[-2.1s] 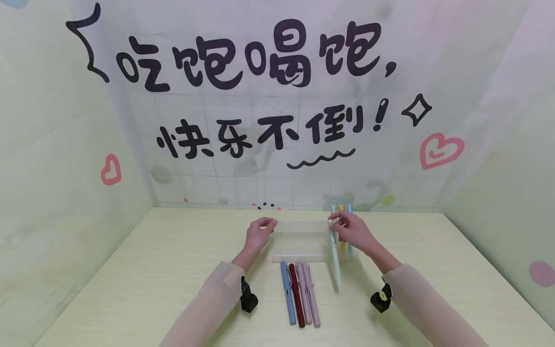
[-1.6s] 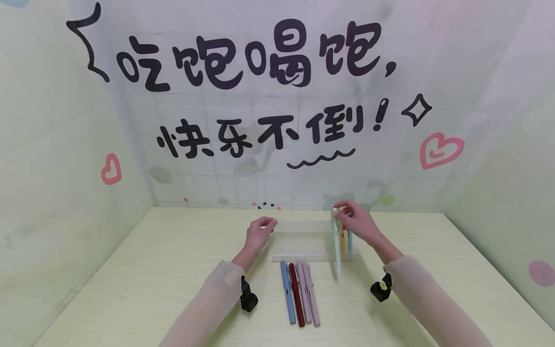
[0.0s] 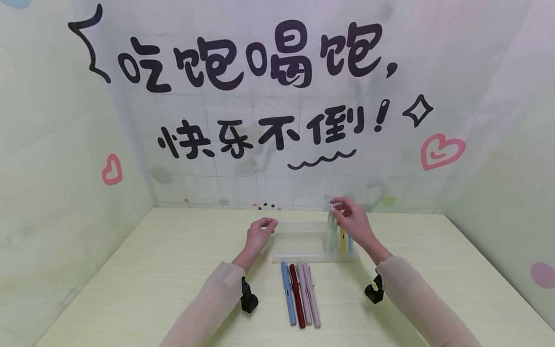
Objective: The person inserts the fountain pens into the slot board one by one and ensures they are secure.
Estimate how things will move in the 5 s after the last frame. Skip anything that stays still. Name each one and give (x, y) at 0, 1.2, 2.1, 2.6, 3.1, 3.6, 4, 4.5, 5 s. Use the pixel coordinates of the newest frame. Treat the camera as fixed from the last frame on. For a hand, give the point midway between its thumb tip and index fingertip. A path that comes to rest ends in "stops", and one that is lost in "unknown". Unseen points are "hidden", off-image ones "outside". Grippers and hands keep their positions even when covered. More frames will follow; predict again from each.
right hand: (323, 206) (319, 209) (318, 208) (318, 207) (319, 207) (320, 215) (318, 235) (305, 256) (301, 266)

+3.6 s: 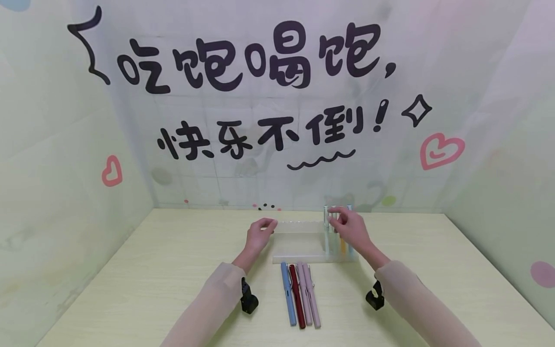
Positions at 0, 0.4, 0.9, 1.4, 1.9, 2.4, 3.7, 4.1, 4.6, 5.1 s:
mauve fountain pen: (311, 295) (311, 295) (311, 295) (311, 295) (312, 296) (320, 297) (320, 285) (321, 275) (331, 261) (333, 244)
right hand: (319, 216) (317, 235) (305, 256) (301, 266) (299, 270) (300, 273) (303, 254) (308, 243) (315, 230) (320, 215)

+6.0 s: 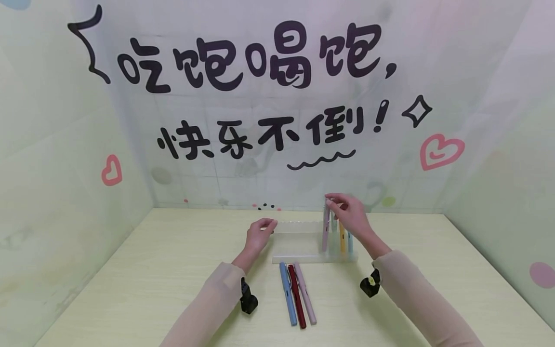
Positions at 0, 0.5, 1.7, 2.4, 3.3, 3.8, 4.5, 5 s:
right hand: (318, 199) (313, 205) (311, 209) (310, 209) (311, 208) (308, 225) (300, 254) (291, 266)

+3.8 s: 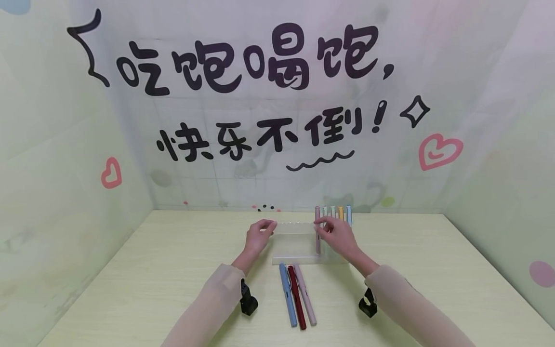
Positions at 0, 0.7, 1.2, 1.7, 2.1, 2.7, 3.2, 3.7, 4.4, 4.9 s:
light pink fountain pen: (305, 295) (305, 295) (305, 295) (306, 295) (307, 296) (309, 298) (310, 300) (313, 297) (312, 284) (317, 268)
right hand: (307, 226) (300, 255) (291, 267) (286, 272) (290, 272) (292, 274) (293, 274) (296, 269) (300, 255) (306, 238)

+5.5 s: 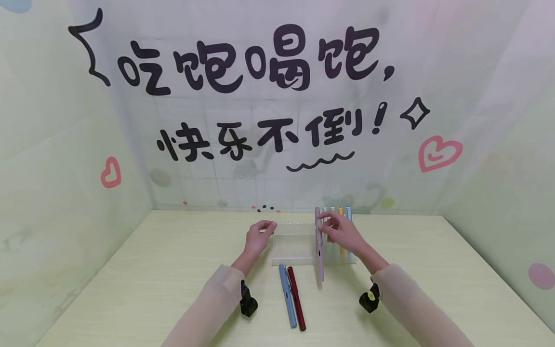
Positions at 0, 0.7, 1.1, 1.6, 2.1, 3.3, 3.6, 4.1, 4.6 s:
light pink fountain pen: (320, 250) (318, 234) (315, 226) (313, 230) stops
right hand: (310, 223) (312, 205) (309, 201) (308, 206) (306, 209) (302, 211) (301, 211) (301, 210) (305, 216)

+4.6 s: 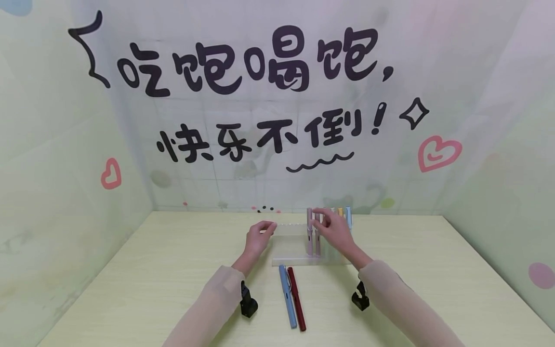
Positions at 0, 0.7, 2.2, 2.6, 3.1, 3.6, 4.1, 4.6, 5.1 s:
dark red fountain pen: (297, 299) (297, 299) (298, 301) (301, 303) (301, 302) (308, 295) (308, 285) (308, 263) (306, 242)
right hand: (304, 217) (297, 254) (283, 275) (284, 279) (286, 276) (289, 268) (292, 253) (295, 234) (297, 215)

